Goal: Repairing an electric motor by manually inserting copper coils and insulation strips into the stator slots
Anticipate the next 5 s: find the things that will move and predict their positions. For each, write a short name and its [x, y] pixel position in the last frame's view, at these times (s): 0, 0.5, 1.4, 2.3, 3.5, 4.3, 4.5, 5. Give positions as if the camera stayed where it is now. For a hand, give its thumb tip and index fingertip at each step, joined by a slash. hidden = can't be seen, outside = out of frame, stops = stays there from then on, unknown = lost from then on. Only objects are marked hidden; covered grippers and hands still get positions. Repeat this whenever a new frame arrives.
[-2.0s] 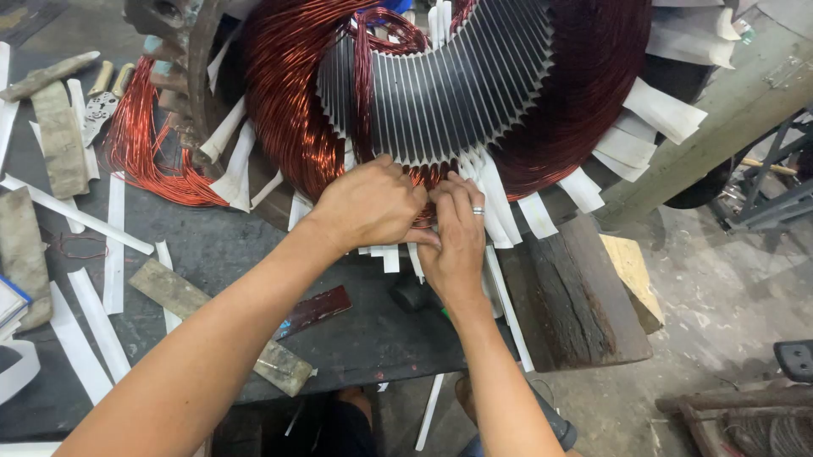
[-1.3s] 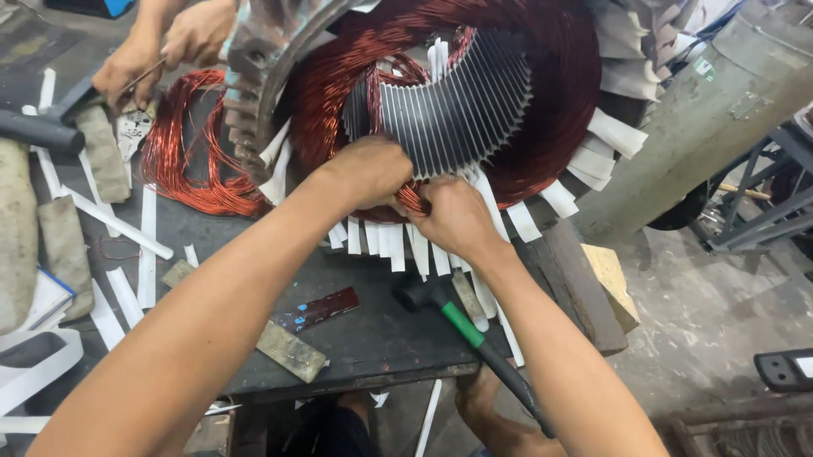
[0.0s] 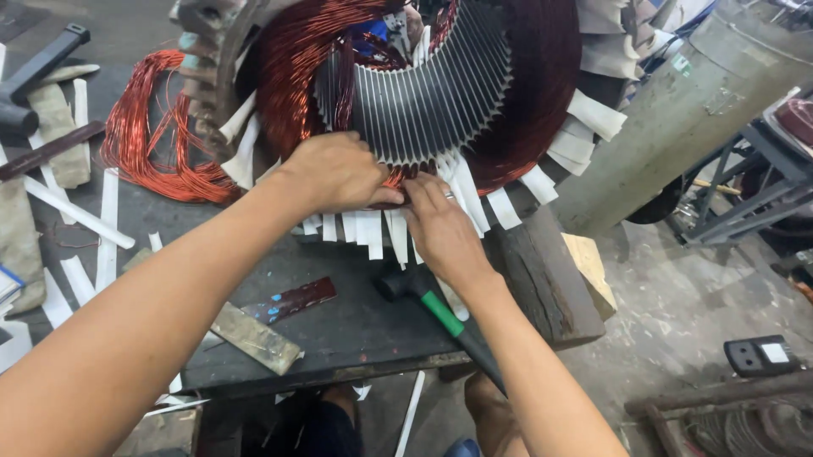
copper wire coil: [395, 185] [392, 186] [391, 189] [396, 193] [392, 189] [411, 190] [407, 188] [379, 179]
left hand: [402, 197]/[368, 182] [399, 198]/[369, 180] [400, 197]/[367, 182] [399, 202]/[371, 187] [400, 201]/[368, 186] [412, 216]/[384, 176] [412, 213]/[394, 168] [332, 271]/[317, 280]
right hand: [407, 213]/[404, 181] [391, 201]/[400, 197] [392, 201]/[403, 203] [393, 193]/[405, 205] [395, 212]/[402, 203] [432, 200]/[413, 156] [442, 227]/[404, 175] [457, 366]/[463, 318]

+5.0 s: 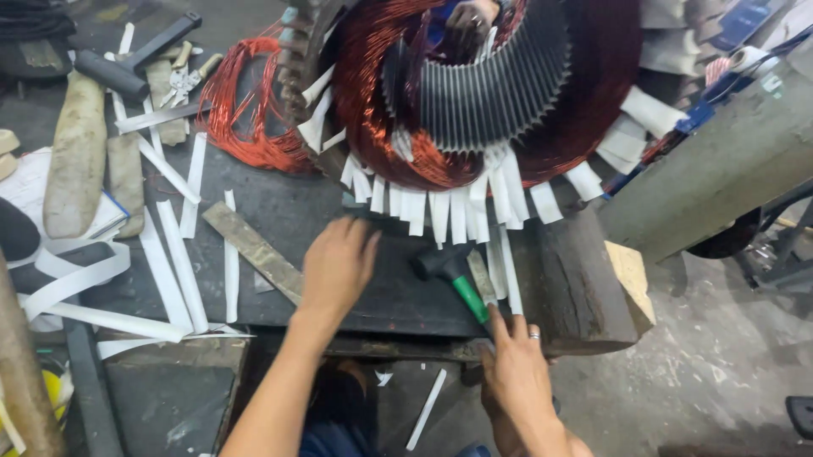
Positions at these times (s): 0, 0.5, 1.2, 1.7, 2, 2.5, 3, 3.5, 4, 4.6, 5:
black rubber mallet with green handle: [470, 298] [458, 303] [460, 355] [484, 350] [511, 336] [578, 238] [512, 122] [495, 113] [485, 111] [487, 61] [559, 150]
dark red flat plate: [340, 254] [340, 254] [365, 254] [476, 321] [488, 312] [459, 116] hidden hidden hidden hidden [483, 91]
left hand: [377, 236]/[362, 242] [335, 258]/[332, 256] [353, 268]/[347, 251] [496, 306]/[478, 294] [499, 369]/[474, 319] [450, 187]/[455, 187] [482, 159]/[479, 168] [477, 157]/[479, 169] [477, 151]/[481, 163] [473, 150]/[478, 160] [477, 147]/[465, 151]
right hand: [480, 348]/[492, 303] [461, 354]/[453, 308] [434, 410]/[440, 361] [451, 368]/[458, 346] [480, 373]/[501, 344] [566, 289]/[574, 226] [514, 154]/[502, 112] [508, 150]/[493, 120] [515, 142]/[488, 108] [511, 132]/[492, 76] [567, 208]/[566, 128]

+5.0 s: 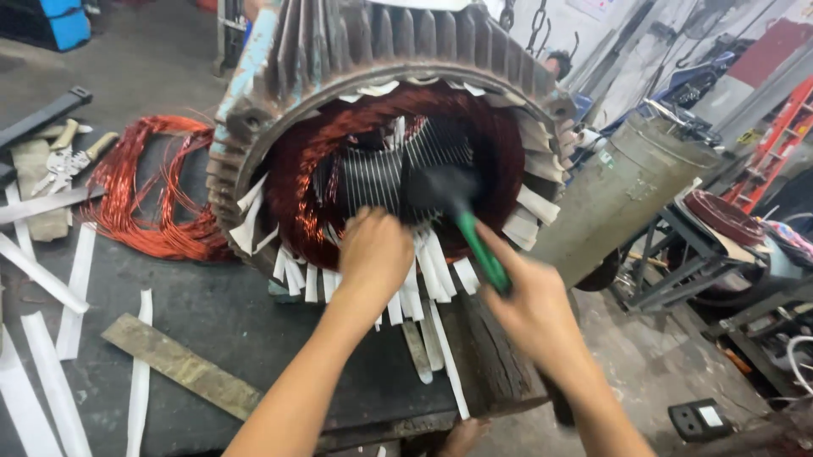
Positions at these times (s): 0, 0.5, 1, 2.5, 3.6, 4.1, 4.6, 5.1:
black rubber mallet with green handle: [480, 251] [384, 386] [379, 379] stops
dark red flat plate: [405, 188] [301, 372] [322, 346] stops
wide white insulation strip: hidden hidden hidden [424, 329] [396, 345] [408, 378] [350, 360] [361, 350]
wide white insulation strip: hidden hidden hidden hidden [407, 372] [400, 342] [192, 396] [199, 264]
left hand: [406, 238]/[394, 240] [275, 360]/[243, 366] [244, 338]/[229, 336] [235, 335]/[220, 338] [355, 383]/[370, 369] [344, 379]/[360, 370] [228, 354]/[260, 342] [266, 331]/[274, 330]
right hand: [491, 293]/[480, 227] [381, 413]/[398, 352] [371, 389]/[370, 355] [438, 363]/[429, 334] [370, 382]/[389, 344] [410, 439]/[413, 397] [399, 385]/[383, 367] [394, 374]/[385, 365]

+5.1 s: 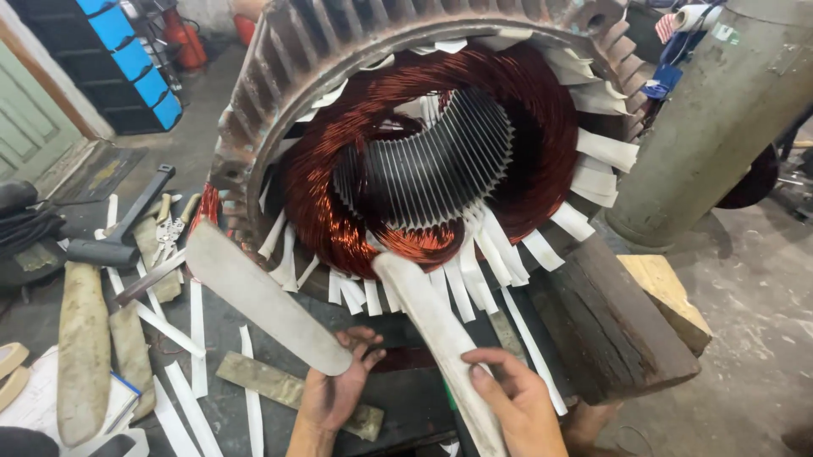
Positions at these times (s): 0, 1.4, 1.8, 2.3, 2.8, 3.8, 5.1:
wide white insulation strip: [442, 345] [417, 318] [412, 314] [396, 294] [389, 210] [380, 206] [373, 196]
wide white insulation strip: [264, 298] [272, 301] [276, 300] [276, 300] [281, 297] [276, 306] [277, 307]
left hand: [340, 348]/[348, 345] [351, 341]/[364, 331] [354, 341]/[364, 333] [354, 341]/[365, 331] [357, 341]/[368, 328] [363, 345]/[370, 335] [361, 348]/[367, 338]
right hand: [473, 372]/[464, 363] [441, 330]/[423, 317] [436, 327]/[419, 312] [388, 294]/[387, 263] [380, 227]/[371, 206] [377, 191]/[381, 168] [375, 261]/[391, 219]

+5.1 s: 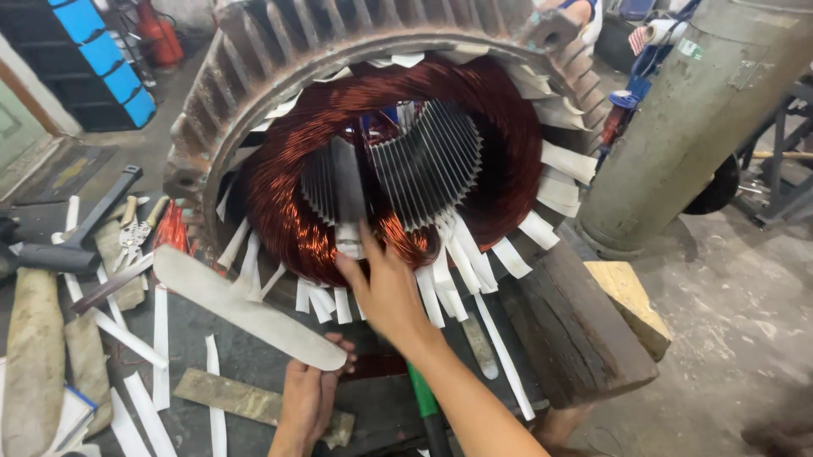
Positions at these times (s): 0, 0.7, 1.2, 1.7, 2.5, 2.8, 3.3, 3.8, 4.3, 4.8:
wide white insulation strip: [246, 308] [446, 320] [399, 281] [373, 289] [350, 273] [339, 255] [327, 214] [323, 205] [329, 206] [332, 221]
left hand: [333, 350]/[339, 339] [390, 324]/[383, 298] [370, 271]/[359, 244] [357, 342]/[351, 318] [351, 355]/[345, 330] [341, 355]/[330, 330] [343, 352]/[331, 327] stops
right hand: [345, 261]/[362, 220] [498, 366]/[492, 346] [442, 309]/[435, 300] [419, 349]/[412, 325] [378, 327]/[377, 309] [343, 281]/[345, 258] [329, 234]/[332, 232] [309, 235]/[330, 209] [325, 244]/[334, 218] [344, 256]/[348, 229]

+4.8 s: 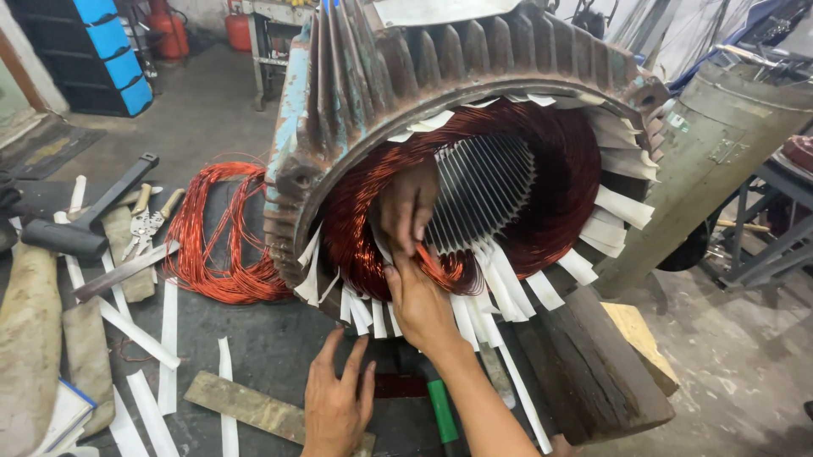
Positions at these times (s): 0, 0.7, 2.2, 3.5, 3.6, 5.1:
wide white insulation strip: [379, 235] [379, 224] [394, 204] [392, 209] [390, 207] [415, 198]
left hand: [371, 365]/[365, 336] [370, 362]/[362, 338] [369, 363]/[361, 340] [375, 360]/[362, 338] [375, 361]/[363, 338] [460, 301]/[438, 271]
right hand: [389, 270]/[390, 245] [392, 258]/[388, 230] [391, 256]/[390, 220] [388, 246]/[378, 223] [387, 246]/[380, 224] [455, 300]/[450, 268]

